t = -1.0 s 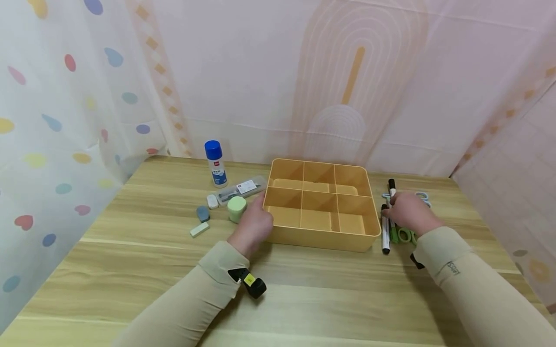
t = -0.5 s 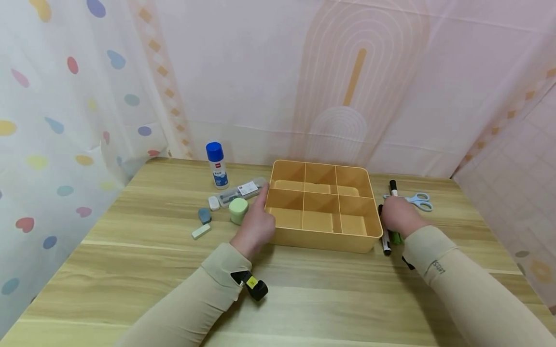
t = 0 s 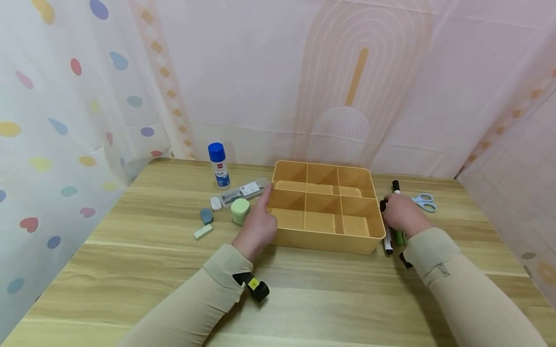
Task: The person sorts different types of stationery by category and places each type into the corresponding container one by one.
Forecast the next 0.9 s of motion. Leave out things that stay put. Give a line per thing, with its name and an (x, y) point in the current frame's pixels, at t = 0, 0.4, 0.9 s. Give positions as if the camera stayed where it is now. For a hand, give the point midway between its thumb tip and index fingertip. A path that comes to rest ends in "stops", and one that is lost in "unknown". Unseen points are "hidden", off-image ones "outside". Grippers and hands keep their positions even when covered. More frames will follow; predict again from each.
white marker with black cap: (387, 229) (391, 216) (395, 204)
right hand: (371, 206) (374, 194) (382, 180)

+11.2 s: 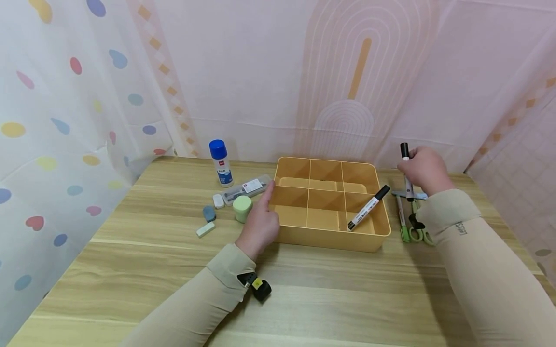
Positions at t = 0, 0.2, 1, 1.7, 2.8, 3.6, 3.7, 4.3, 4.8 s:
white marker with black cap: (407, 173) (408, 167) (405, 161) (394, 172) (375, 196) (369, 206) stops
right hand: (390, 164) (391, 158) (399, 139) (392, 156) (372, 175) (363, 189) stops

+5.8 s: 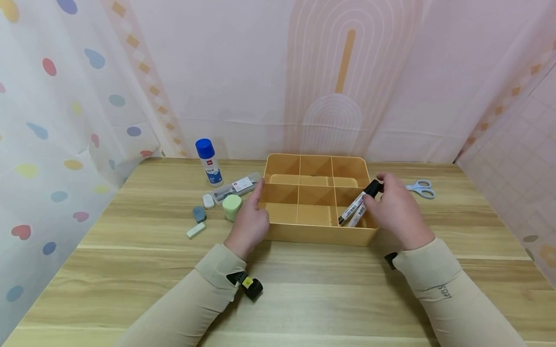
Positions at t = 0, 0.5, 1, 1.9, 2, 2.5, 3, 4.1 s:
green and silver pen: (391, 217) (391, 217) (391, 217) (391, 217) (391, 217) (391, 203) stops
right hand: (357, 186) (374, 175) (382, 181) (379, 197) (380, 199) (379, 209) (379, 215) (381, 216)

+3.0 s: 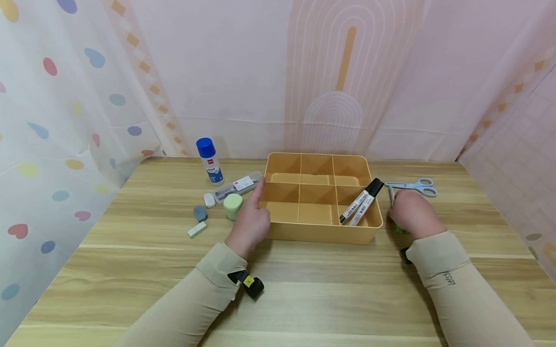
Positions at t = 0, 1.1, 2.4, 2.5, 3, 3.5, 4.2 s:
green and silver pen: (393, 202) (392, 202) (388, 201) (388, 198) (397, 182) (404, 168) (381, 175)
right hand: (381, 214) (382, 215) (378, 209) (377, 206) (382, 188) (389, 172) (373, 179)

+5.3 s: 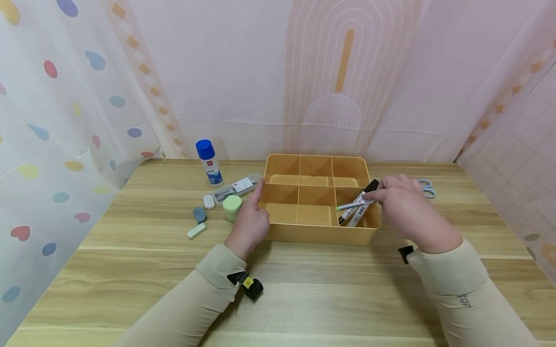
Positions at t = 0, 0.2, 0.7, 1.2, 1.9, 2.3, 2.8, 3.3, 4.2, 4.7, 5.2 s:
green and silver pen: (365, 202) (368, 203) (367, 208) (360, 214) (355, 222) (356, 222) (355, 221) (364, 212) stops
right hand: (363, 200) (366, 201) (365, 205) (355, 213) (343, 225) (343, 224) (344, 220) (353, 203) (392, 190) (393, 202) (394, 222)

